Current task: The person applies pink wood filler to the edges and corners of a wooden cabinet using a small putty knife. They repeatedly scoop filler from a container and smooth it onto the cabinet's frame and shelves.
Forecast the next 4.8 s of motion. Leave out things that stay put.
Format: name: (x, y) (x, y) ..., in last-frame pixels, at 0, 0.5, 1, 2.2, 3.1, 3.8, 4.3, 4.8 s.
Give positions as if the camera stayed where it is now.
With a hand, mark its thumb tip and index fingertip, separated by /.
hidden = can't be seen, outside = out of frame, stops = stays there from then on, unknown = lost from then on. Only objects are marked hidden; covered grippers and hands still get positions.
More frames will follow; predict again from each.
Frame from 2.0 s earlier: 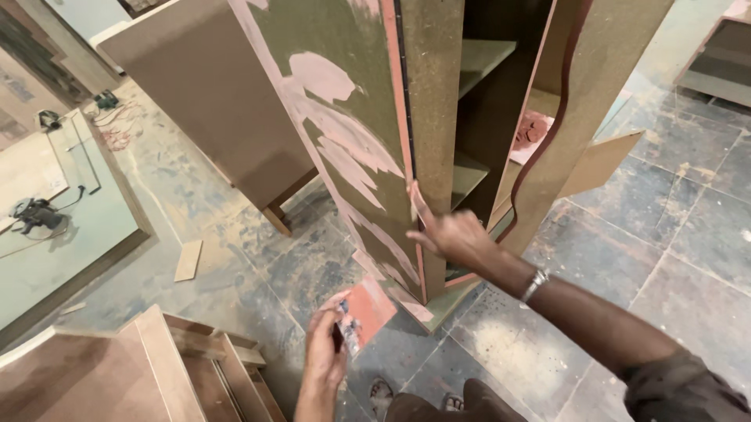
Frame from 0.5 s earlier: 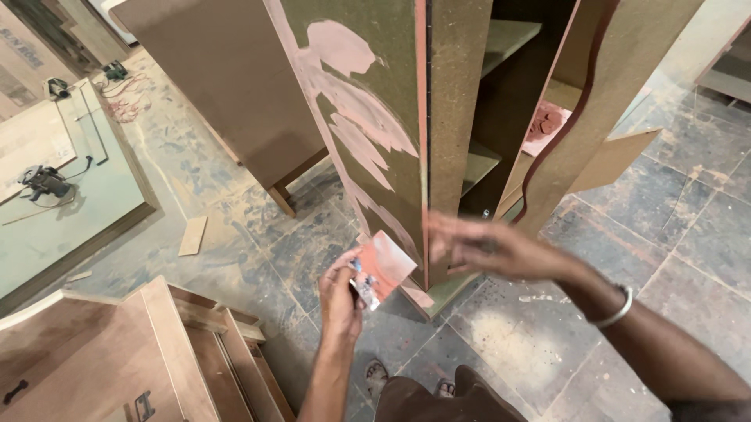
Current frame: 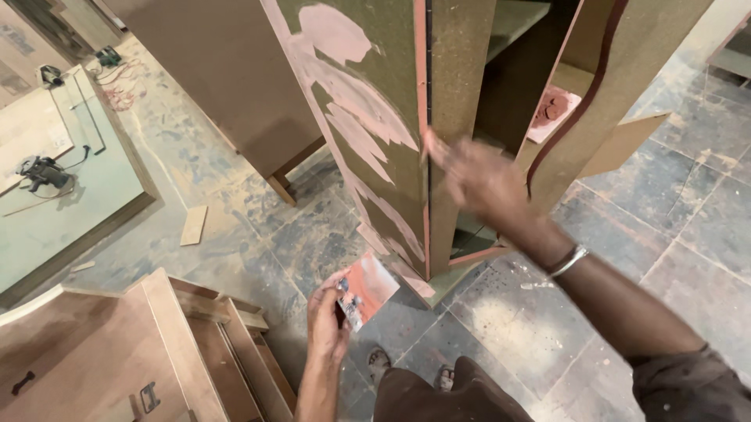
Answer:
metal putty knife smeared with pink filler: (365, 290) (379, 284) (372, 298) (379, 299) (433, 282) (418, 278) (359, 225) (319, 264)
left hand: (340, 286)/(349, 272) (352, 278)/(363, 264) (346, 294)/(356, 279) (356, 296)/(369, 280) (408, 280)/(422, 261) (383, 263)/(400, 245) (330, 235)/(337, 205) (297, 269)/(307, 242)
right hand: (455, 175)/(427, 139) (446, 108)/(438, 51) (433, 225)/(427, 186) (428, 249)/(422, 212) (509, 266)/(453, 250) (476, 268)/(434, 250) outside outside

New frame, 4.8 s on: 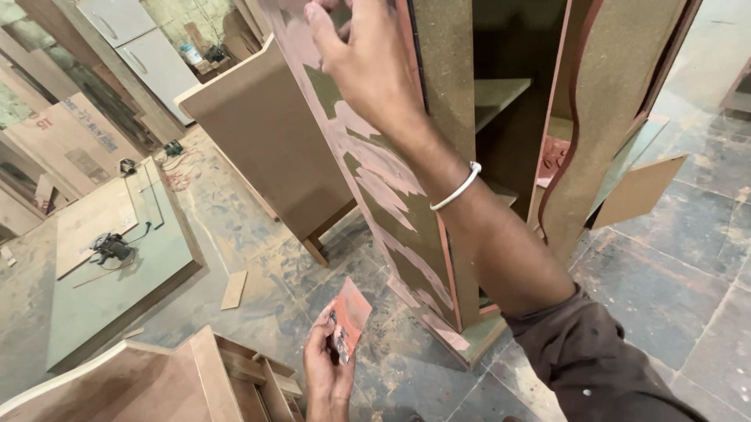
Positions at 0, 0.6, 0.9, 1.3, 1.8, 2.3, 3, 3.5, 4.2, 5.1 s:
metal putty knife smeared with pink filler: (349, 319) (364, 335) (396, 351) (451, 337) (479, 350) (539, 356) outside outside outside (583, 137)
left hand: (328, 323)/(340, 297) (342, 338)/(353, 313) (366, 338)/(373, 314) (421, 325)/(439, 304) (448, 324)/(462, 313) (513, 334)/(528, 325) outside outside (712, 128)/(719, 121) (625, 170)/(633, 174)
right hand: (316, 16)/(327, 14) (350, 119)/(329, 68) (431, 325)/(386, 312) (507, 346)/(475, 299) (514, 350)/(473, 309) (565, 411)/(521, 358) outside outside outside (593, 144)/(579, 140)

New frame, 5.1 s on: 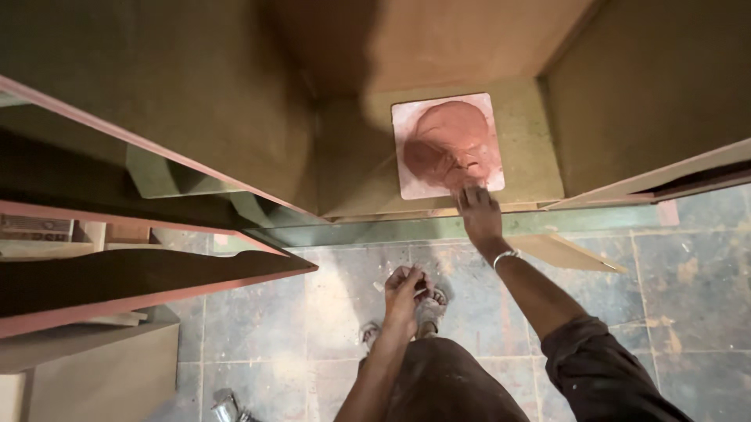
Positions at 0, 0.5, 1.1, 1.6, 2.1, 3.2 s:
metal putty knife smeared with pink filler: (467, 185) (444, 242) outside (52, 413) outside (0, 250)
left hand: (418, 268)/(415, 279) (391, 292)/(395, 296) outside/(202, 418) outside (2, 335)/(18, 333) outside
right hand: (467, 202)/(461, 185) (455, 236)/(445, 228) (212, 415)/(210, 408) (32, 402)/(39, 401) (1, 210)/(6, 209) (9, 236)/(23, 242)

